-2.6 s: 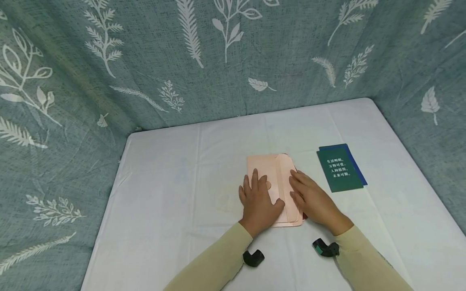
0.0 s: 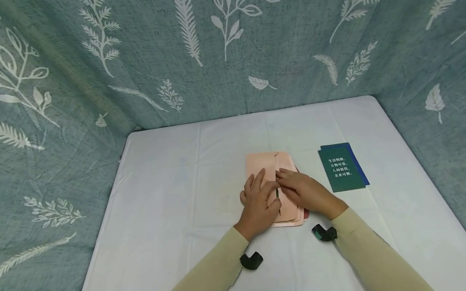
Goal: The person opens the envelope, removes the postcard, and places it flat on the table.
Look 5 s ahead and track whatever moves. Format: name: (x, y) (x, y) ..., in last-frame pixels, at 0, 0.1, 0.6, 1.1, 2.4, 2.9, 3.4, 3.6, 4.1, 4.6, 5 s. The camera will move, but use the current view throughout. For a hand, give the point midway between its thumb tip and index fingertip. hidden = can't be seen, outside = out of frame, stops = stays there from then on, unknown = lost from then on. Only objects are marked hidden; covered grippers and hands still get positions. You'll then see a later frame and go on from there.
green postcard with white text: (277, 192) (277, 192) (277, 191) (278, 191) (281, 189) (283, 188) (285, 186) (286, 185) (287, 185) (289, 184) (291, 183)

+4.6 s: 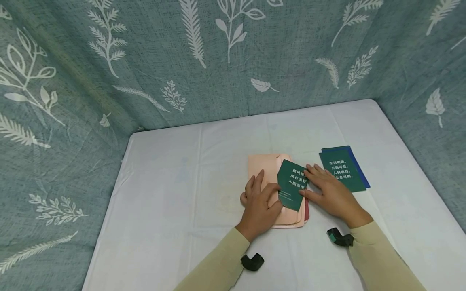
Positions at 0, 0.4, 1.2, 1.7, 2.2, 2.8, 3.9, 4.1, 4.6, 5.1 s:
green postcard with white text: (291, 185) (292, 184) (292, 185) (291, 185) (292, 183) (298, 179) (310, 173) (314, 171) (325, 166) (336, 166)
right hand: (291, 180) (299, 169) (300, 168) (297, 174) (298, 172) (304, 171) (317, 163) (322, 161) (333, 158) (343, 157)

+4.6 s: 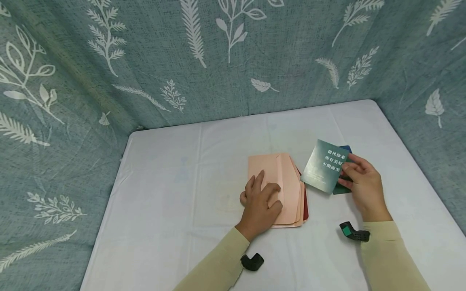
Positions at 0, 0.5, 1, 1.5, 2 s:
green postcard with white text: (325, 167) (335, 166) (338, 169) (333, 168) (333, 168)
right hand: (333, 158) (343, 157) (346, 158) (351, 159) unknown

